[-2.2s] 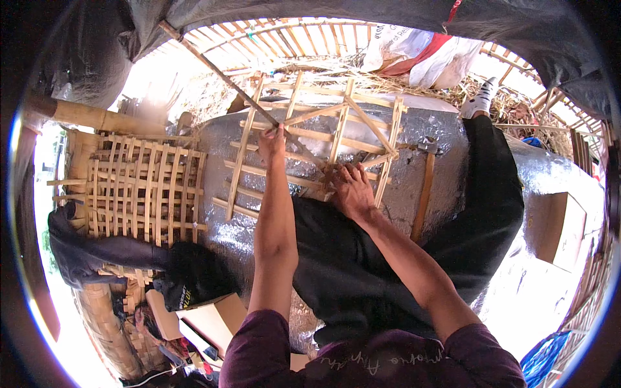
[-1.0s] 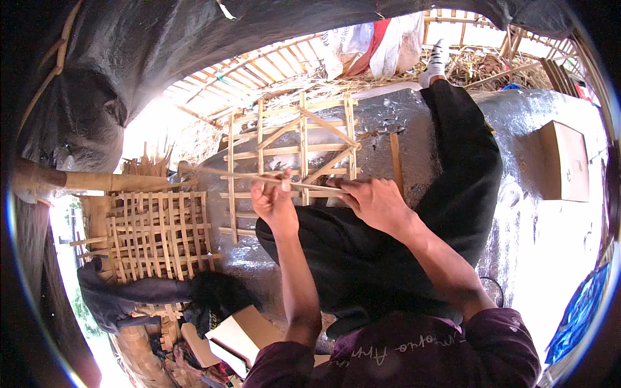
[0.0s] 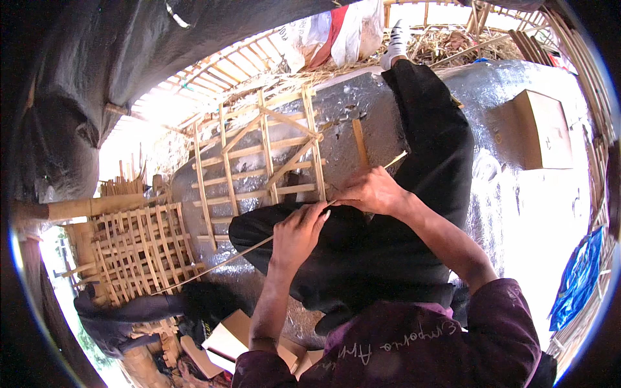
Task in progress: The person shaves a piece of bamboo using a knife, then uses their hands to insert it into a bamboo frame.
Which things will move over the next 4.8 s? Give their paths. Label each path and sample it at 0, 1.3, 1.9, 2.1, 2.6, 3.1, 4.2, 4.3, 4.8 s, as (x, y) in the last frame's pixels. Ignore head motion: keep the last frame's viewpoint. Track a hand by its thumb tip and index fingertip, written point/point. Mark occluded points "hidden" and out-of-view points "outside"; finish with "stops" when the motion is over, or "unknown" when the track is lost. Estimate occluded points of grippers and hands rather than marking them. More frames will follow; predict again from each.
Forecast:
long thin bamboo strip: (277, 236) (155, 322) (150, 357) (155, 341) (164, 301) (198, 181) (275, 191) (279, 179) (304, 135)
bamboo lattice frame with diagonal braces: (254, 163) (243, 180) (218, 213) (217, 198) stops
long steel knife: hidden (290, 190) (290, 190) (284, 205) (311, 195) (385, 84) (299, 155) stops
wooden-handled hammer: (361, 145) (361, 145) (361, 145) (361, 145) (361, 145) (361, 145) (357, 148) (362, 147) (506, 189)
left hand: (325, 216)/(323, 205) (165, 329)/(149, 327) (155, 357)/(142, 356) (162, 345)/(149, 345) (171, 311)/(155, 305) (201, 182)/(191, 168) (278, 189)/(272, 182) (278, 183)/(271, 176) (313, 130)/(311, 121)
right hand: (341, 204)/(340, 197) (305, 176)/(305, 174) (271, 207)/(273, 191) (291, 179)/(287, 170) (336, 155)/(330, 153) (434, 114)/(431, 92) (352, 161)/(359, 147) (355, 158)/(361, 146) (495, 199)/(503, 193)

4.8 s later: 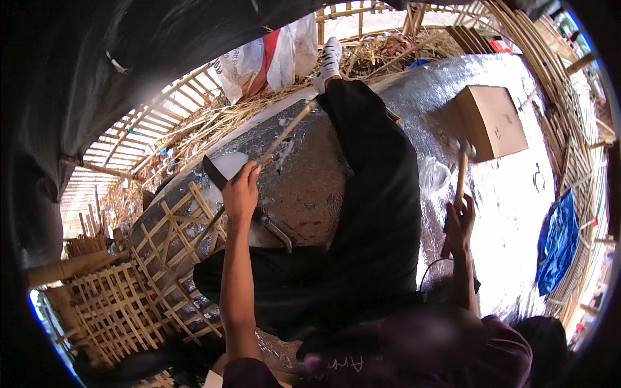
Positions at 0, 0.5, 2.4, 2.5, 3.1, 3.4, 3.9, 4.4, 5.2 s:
long thin bamboo strip: (247, 178) (244, 190) (258, 175) (259, 175) (262, 184) (263, 184) (265, 181) stops
long steel knife: (223, 184) (223, 184) (274, 158) (274, 158) (274, 160) (273, 158) (273, 156) (261, 163) (253, 157)
wooden-handled hammer: (459, 192) (444, 224) stops
left hand: (255, 171)/(253, 163) (257, 183)/(257, 175) (265, 172)/(264, 168) (264, 172)/(264, 168) (266, 175)/(263, 170) (266, 175)/(262, 171) (268, 175)/(266, 171) stops
right hand: (450, 203)/(457, 195) (457, 227)/(471, 221) (306, 194)/(309, 180) (306, 194)/(309, 180) (302, 193)/(305, 182) (303, 195)/(308, 185) (304, 195)/(309, 185) (313, 189)/(310, 173) (307, 183)/(304, 163)

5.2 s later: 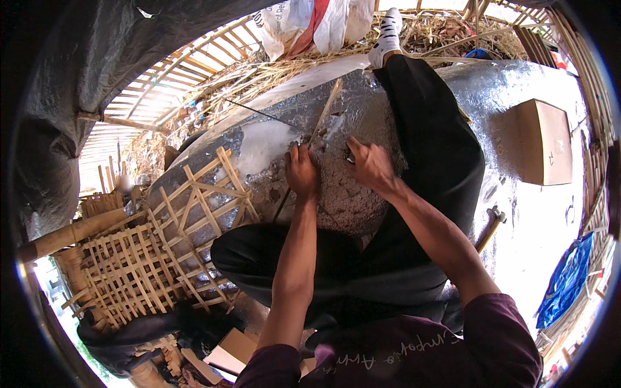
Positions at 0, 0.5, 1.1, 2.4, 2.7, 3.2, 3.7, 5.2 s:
long steel knife: (294, 128) (302, 133) (287, 119) (287, 124) (292, 131) (282, 121) (280, 112) (283, 105)

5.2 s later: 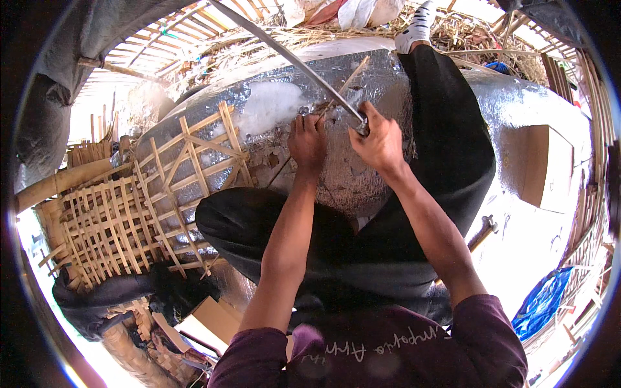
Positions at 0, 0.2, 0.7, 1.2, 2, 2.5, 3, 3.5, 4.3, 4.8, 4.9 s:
long steel knife: (303, 67) (316, 92) (305, 69) (323, 105) (319, 99) (320, 97) (317, 94) (320, 97) (327, 97) (336, 49) (332, 62)
left hand: (320, 120)/(316, 120) (316, 119)/(311, 120) (322, 119)/(315, 117) (321, 118)/(315, 120) (308, 132)/(303, 129) (307, 132)/(305, 127) (308, 132)/(306, 127) (309, 132)/(305, 129) (307, 133)/(305, 128) (317, 131)/(306, 131) (319, 130)/(307, 130)
right hand: (357, 132)/(362, 111) (362, 136)/(364, 117) (356, 130)/(360, 106) (360, 137)/(364, 116) (359, 141)/(362, 125) (361, 140)/(364, 122) (361, 136)/(364, 112) (365, 134)/(364, 113) (367, 137)/(367, 116) (356, 102)/(363, 84) (358, 117)/(363, 97)

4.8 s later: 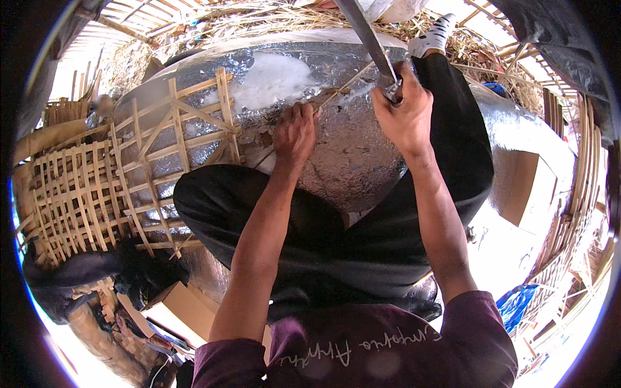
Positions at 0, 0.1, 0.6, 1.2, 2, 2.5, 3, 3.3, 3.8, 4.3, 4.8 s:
long steel knife: (367, 37) (356, 49) (342, 70) (328, 70) (325, 72) (331, 51) (326, 79) (330, 77) (325, 78) (334, 39) (331, 82)
right hand: (373, 95)/(386, 78) (369, 110)/(379, 91) (368, 133)/(376, 113) (357, 129)/(366, 115) (359, 124)/(367, 105) (364, 124)/(373, 103) (362, 127)/(367, 105) (366, 126)/(371, 107) (366, 130)/(374, 108) (365, 120)/(378, 102) (365, 131)/(373, 112)

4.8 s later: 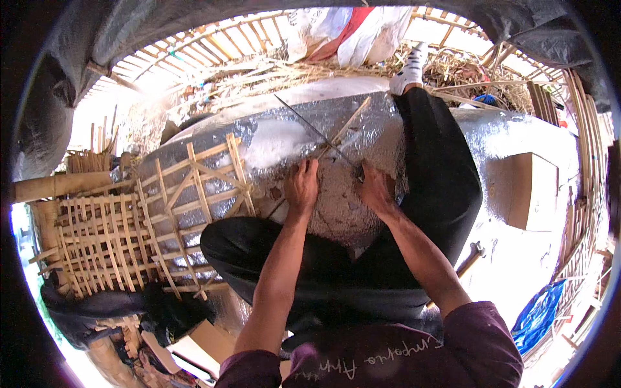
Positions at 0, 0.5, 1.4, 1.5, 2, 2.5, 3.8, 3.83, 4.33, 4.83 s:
long steel knife: (322, 137) (317, 118) (308, 106) (325, 138) (324, 139) (317, 126) (323, 104) (327, 117) (319, 130) (313, 104)

